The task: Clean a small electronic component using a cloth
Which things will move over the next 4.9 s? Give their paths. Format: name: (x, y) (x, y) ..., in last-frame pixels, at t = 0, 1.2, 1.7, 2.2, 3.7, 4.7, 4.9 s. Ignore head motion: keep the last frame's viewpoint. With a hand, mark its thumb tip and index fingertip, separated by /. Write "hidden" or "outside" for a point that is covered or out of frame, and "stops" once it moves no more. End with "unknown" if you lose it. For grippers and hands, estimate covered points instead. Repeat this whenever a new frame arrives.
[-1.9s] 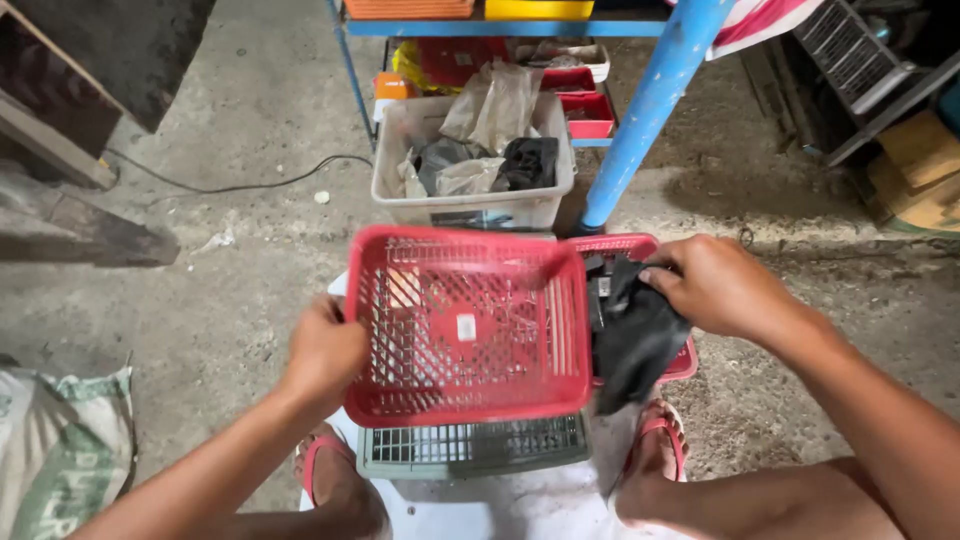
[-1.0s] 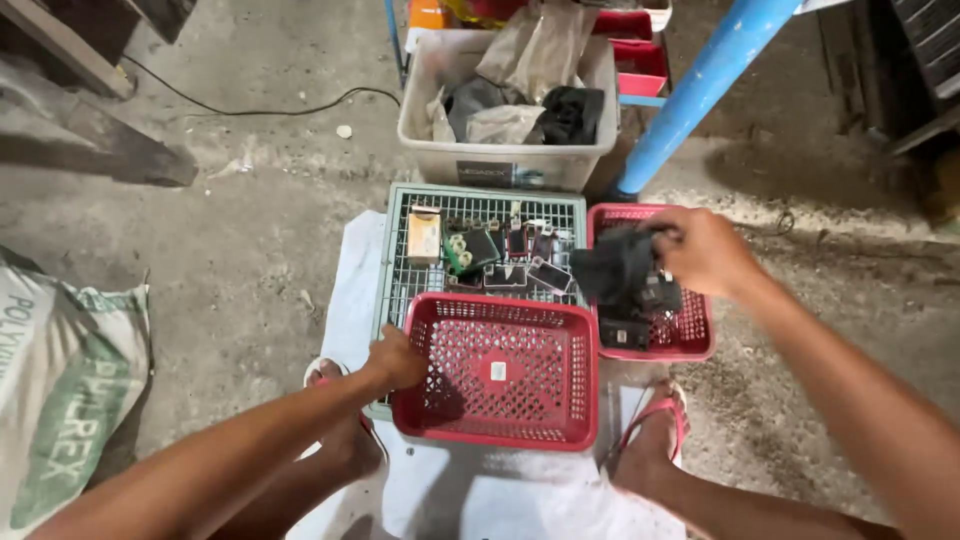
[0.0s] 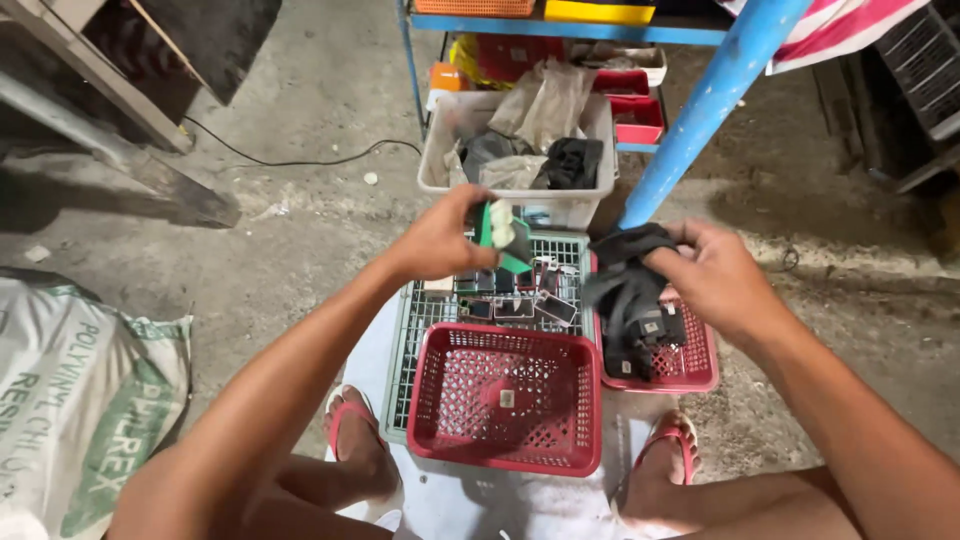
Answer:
black cloth: (630, 278) (589, 276) (498, 310) (500, 314) (479, 350) (476, 335) (487, 336)
green and black module with white connectors: (502, 237) (513, 273) (495, 277) (491, 274) (466, 279) (475, 278) (480, 279)
left hand: (491, 261)/(494, 204) (461, 220)/(532, 235) (455, 235)/(511, 259) (449, 232)/(506, 268) (428, 234)/(478, 232) (435, 230)/(487, 225) (441, 232)/(495, 225)
right hand: (643, 256)/(638, 253) (638, 225)/(600, 227) (516, 353)/(510, 285) (547, 326)/(519, 304) (512, 371)/(482, 315) (523, 358)/(507, 272) (517, 362)/(521, 273)

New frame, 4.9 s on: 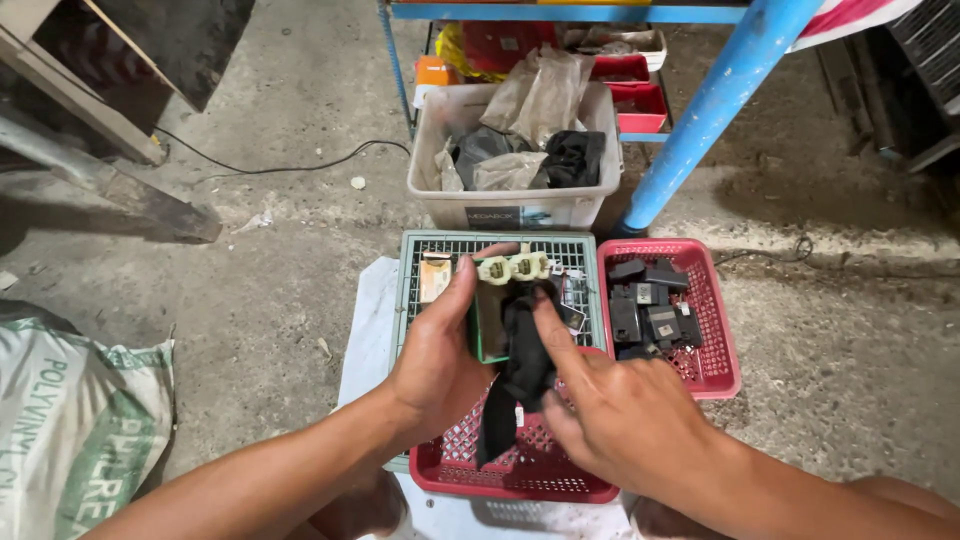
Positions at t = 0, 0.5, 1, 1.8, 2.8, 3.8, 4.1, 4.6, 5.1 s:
black cloth: (519, 368) (510, 363) (503, 370) (523, 381) (552, 373) (543, 385) (543, 372) (543, 399) (552, 358)
green and black module with white connectors: (510, 306) (502, 317) (509, 321) (517, 341) (536, 343) stops
left hand: (463, 257)/(522, 243) (459, 273)/(510, 254) (465, 278)/(518, 262) (491, 293)/(526, 309) (509, 307)/(551, 278) (506, 304)/(546, 274) (520, 315)/(556, 283) (503, 302)/(547, 272) (507, 308)/(549, 279)
right hand: (554, 395)/(554, 296) (520, 439)/(495, 359) (531, 411)/(501, 359) (552, 402)/(544, 361) (576, 349)/(565, 326) (564, 347)/(567, 326) (544, 355)/(534, 338) (566, 344)/(557, 323) (546, 362)/(547, 327)

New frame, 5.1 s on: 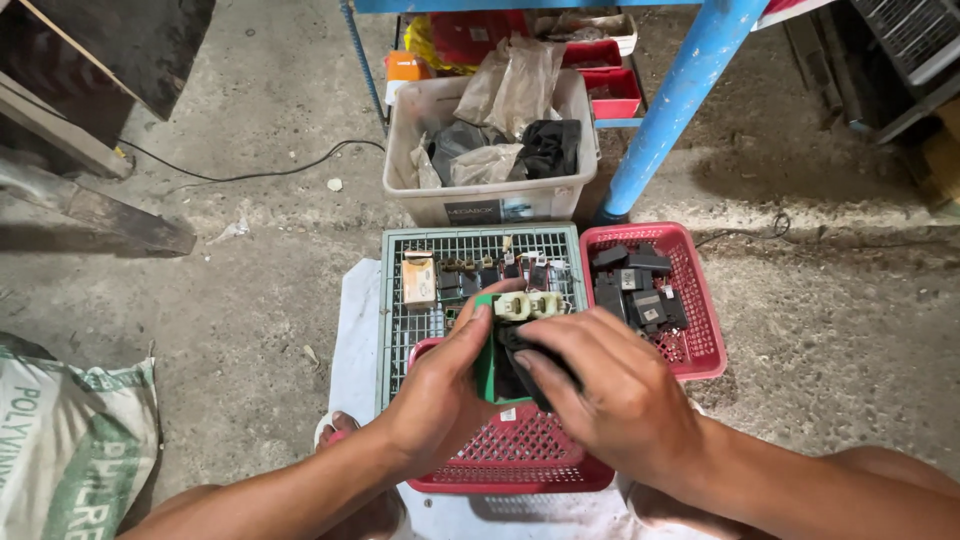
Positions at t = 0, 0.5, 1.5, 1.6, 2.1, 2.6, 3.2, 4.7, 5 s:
black cloth: (531, 360) (523, 371) (505, 398) (513, 407) (501, 404) (513, 397) (496, 348) (490, 404) (512, 372)
green and black module with white connectors: (514, 345) (522, 345) (517, 339) (514, 339) (499, 318) (500, 327) (497, 306) (490, 315) (495, 318)
left hand: (484, 312)/(527, 279) (487, 312)/(533, 298) (484, 302)/(533, 281) (482, 302)/(532, 284) (471, 284)/(504, 255) (462, 290)/(510, 264) (449, 279)/(495, 271) (455, 289)/(499, 265) (454, 284)/(506, 266)
right hand: (526, 365)/(524, 330) (541, 354)/(528, 325) (520, 412)/(493, 389) (528, 410)/(505, 388) (506, 387)/(492, 365) (532, 365)/(518, 346) (486, 382)/(480, 361) (501, 391)/(469, 381) (521, 360)/(508, 335)

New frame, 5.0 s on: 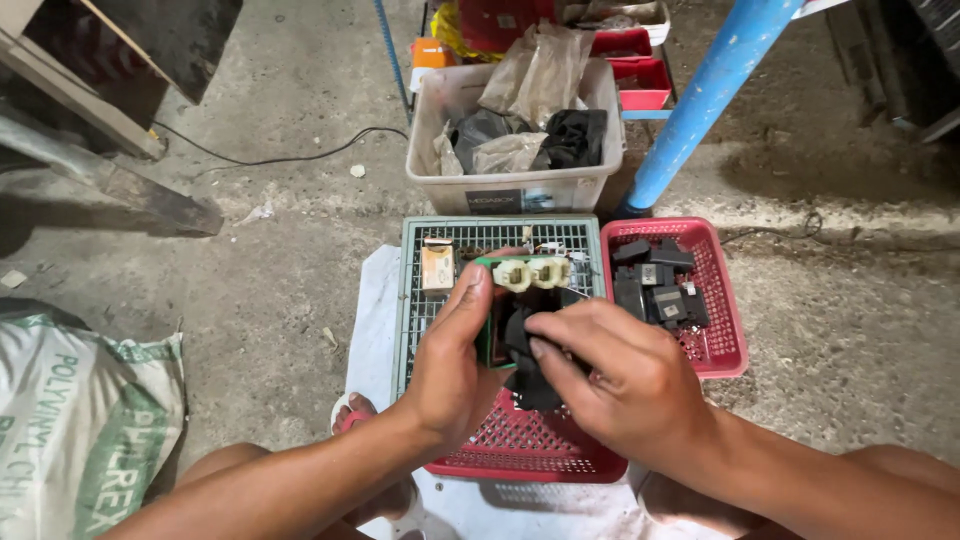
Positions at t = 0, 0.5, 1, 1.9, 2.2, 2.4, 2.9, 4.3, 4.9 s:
black cloth: (535, 363) (520, 378) (525, 381) (554, 377) (552, 371) (548, 386) (594, 343) (567, 372) (580, 386)
green and black module with white connectors: (519, 309) (517, 303) (496, 305) (529, 319) (521, 311) (522, 317) (510, 305) (511, 306) (528, 314)
left hand: (479, 273)/(531, 258) (481, 272)/(525, 258) (444, 262)/(506, 256) (501, 277)/(550, 255) (489, 273)/(543, 252) (490, 280)/(542, 251) (465, 266)/(528, 244) (477, 272)/(529, 259) (488, 272)/(552, 266)
right hand: (545, 352)/(532, 327) (516, 375)/(506, 345) (553, 357)/(532, 337) (574, 318)/(576, 303) (548, 352)/(549, 348) (552, 375)/(556, 370) (612, 311)/(583, 316) (599, 319)/(566, 313) (556, 344)/(575, 319)

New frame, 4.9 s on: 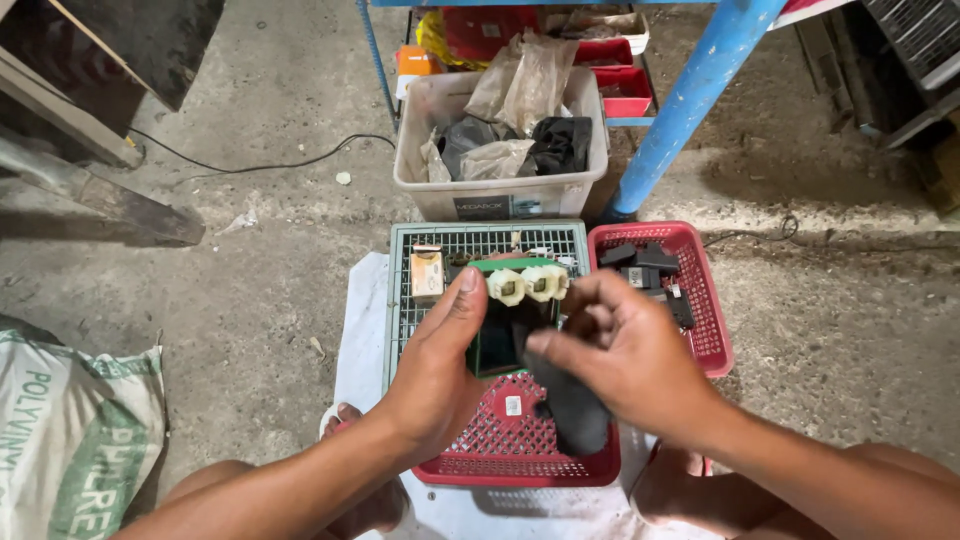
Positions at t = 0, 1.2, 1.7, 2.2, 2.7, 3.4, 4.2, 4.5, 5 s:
black cloth: (567, 387) (606, 334) (606, 383) (595, 370) (546, 382) (518, 391) (500, 404) (518, 412) (522, 383)
green and black module with white connectors: (514, 316) (518, 330) (518, 335) (515, 344) (527, 323) (522, 331) (512, 310) stops
left hand: (473, 276)/(537, 269) (498, 321)/(535, 276) (504, 322)/(540, 288) (467, 272)/(544, 286) (482, 283)/(538, 265) (490, 300)/(532, 262) (471, 279)/(519, 239) (465, 272)/(520, 235) (457, 260)/(519, 231)
right hand: (543, 346)/(562, 321) (628, 277)/(623, 270) (607, 339)/(563, 317) (598, 328)/(579, 289) (552, 357)/(541, 329) (533, 406)/(504, 362) (509, 392)/(492, 365) (502, 389)/(503, 348) (519, 364)/(510, 337)

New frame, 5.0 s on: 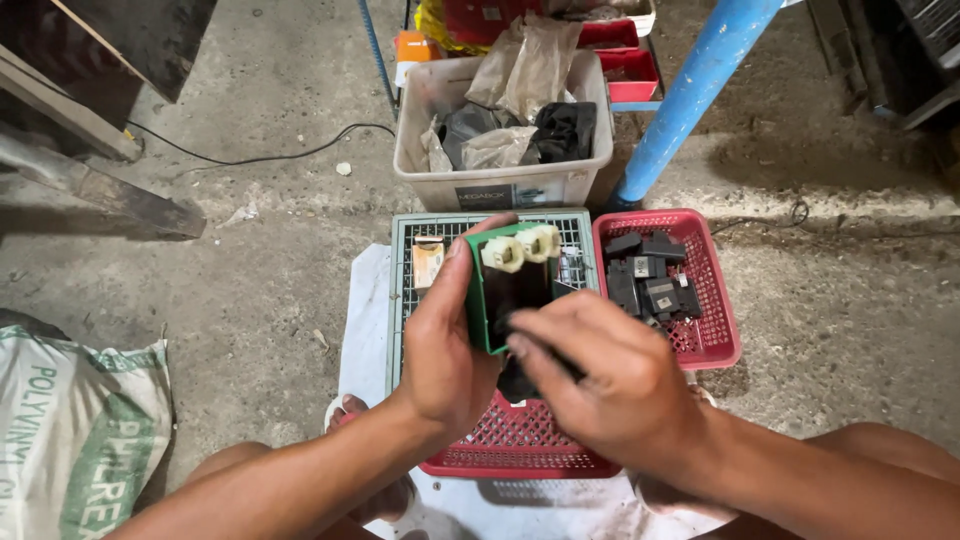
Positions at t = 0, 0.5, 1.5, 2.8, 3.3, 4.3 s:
black cloth: (525, 369) (497, 367) (511, 343) (553, 335) (546, 386) (575, 389)
green and black module with white connectors: (511, 288) (494, 274) (477, 287) (487, 300) (496, 307) (510, 320)
left hand: (457, 244)/(521, 214) (437, 240)/(496, 208) (417, 249)/(485, 236) (423, 255)/(501, 243) (439, 255)/(517, 258) (456, 258)/(520, 265)
right hand: (522, 350)/(512, 322) (494, 367)/(481, 334) (525, 348)/(508, 324) (555, 360)/(533, 329) (541, 349)/(538, 326) (570, 325)/(563, 324)

